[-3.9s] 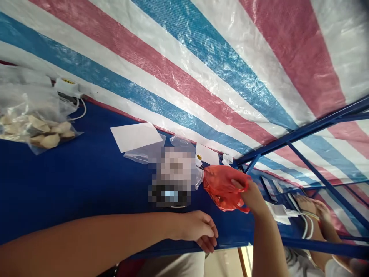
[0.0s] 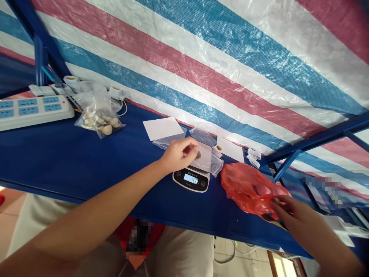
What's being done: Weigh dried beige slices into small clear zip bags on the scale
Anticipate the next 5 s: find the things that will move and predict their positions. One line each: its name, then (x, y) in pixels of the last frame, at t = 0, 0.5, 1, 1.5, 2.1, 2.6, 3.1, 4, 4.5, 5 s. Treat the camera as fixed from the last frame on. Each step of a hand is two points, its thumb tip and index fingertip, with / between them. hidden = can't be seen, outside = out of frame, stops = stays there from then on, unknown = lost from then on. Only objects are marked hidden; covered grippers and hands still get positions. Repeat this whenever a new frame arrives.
red plastic bag: (251, 189) (263, 193) stops
small clear zip bag: (205, 158) (211, 162) (217, 167) (212, 159) (215, 164) (220, 149) (200, 157) stops
handful of dried beige and brown slices: (273, 219) (269, 177) (251, 160) (242, 169) (218, 159) (205, 157) (195, 156) stops
left hand: (199, 148)/(197, 150) (207, 185)/(218, 156) (216, 174)/(229, 164) (227, 176)/(227, 152) (227, 179)/(227, 153) (223, 161)/(232, 142) (175, 117)/(173, 121) (171, 126)/(165, 132) (169, 125)/(164, 131) (169, 125)/(165, 130)
right hand: (267, 202)/(273, 205) (261, 158)/(254, 152) (247, 150)/(239, 143) (232, 157)/(225, 153) (227, 139)/(227, 145) (242, 139)/(234, 146) (229, 138)/(227, 144) (227, 147)/(228, 141) (224, 144)/(226, 141) (225, 143)/(229, 143)

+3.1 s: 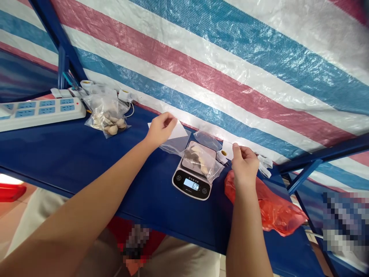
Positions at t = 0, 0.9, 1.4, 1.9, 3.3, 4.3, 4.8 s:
left hand: (177, 118)/(176, 123) (174, 128)/(168, 134) stops
right hand: (234, 142)/(233, 149) (232, 153)/(234, 146) (229, 149)/(231, 146) (229, 148)/(234, 148) (242, 143)/(237, 146) (240, 144)/(236, 146) (243, 142)/(238, 145)

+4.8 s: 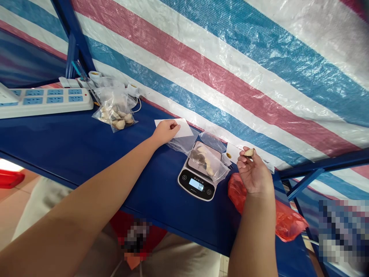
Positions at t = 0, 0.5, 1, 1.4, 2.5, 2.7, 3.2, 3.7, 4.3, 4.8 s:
single dried beige slice: (248, 153) (245, 153) (246, 155) hidden hidden (216, 171) (213, 169) (213, 169) (213, 169) (211, 165)
right hand: (251, 147)/(246, 149) (247, 148)/(243, 149) (246, 150)/(244, 149) (243, 150)/(246, 150) (222, 177)/(229, 181) (223, 178)/(223, 179) (229, 186)/(227, 185) (227, 187)/(226, 184) (225, 188)/(222, 180) (209, 185)/(208, 169)

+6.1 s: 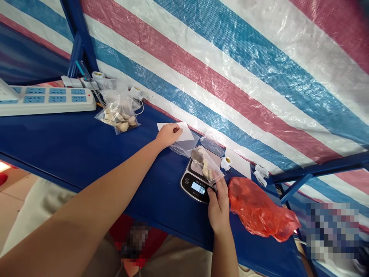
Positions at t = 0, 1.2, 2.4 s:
left hand: (182, 130)/(178, 135) (182, 130)/(178, 135) (171, 128)/(175, 124)
right hand: (211, 187)/(212, 172) (230, 184)/(230, 186) (291, 250)/(291, 241)

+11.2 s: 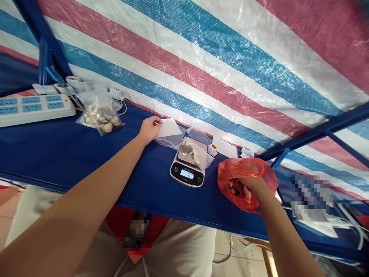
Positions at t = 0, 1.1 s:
red plastic bag: (244, 181) (251, 184)
left hand: (160, 127)/(162, 125) (148, 107)/(151, 113)
right hand: (235, 167)/(236, 167) (222, 139)/(225, 137)

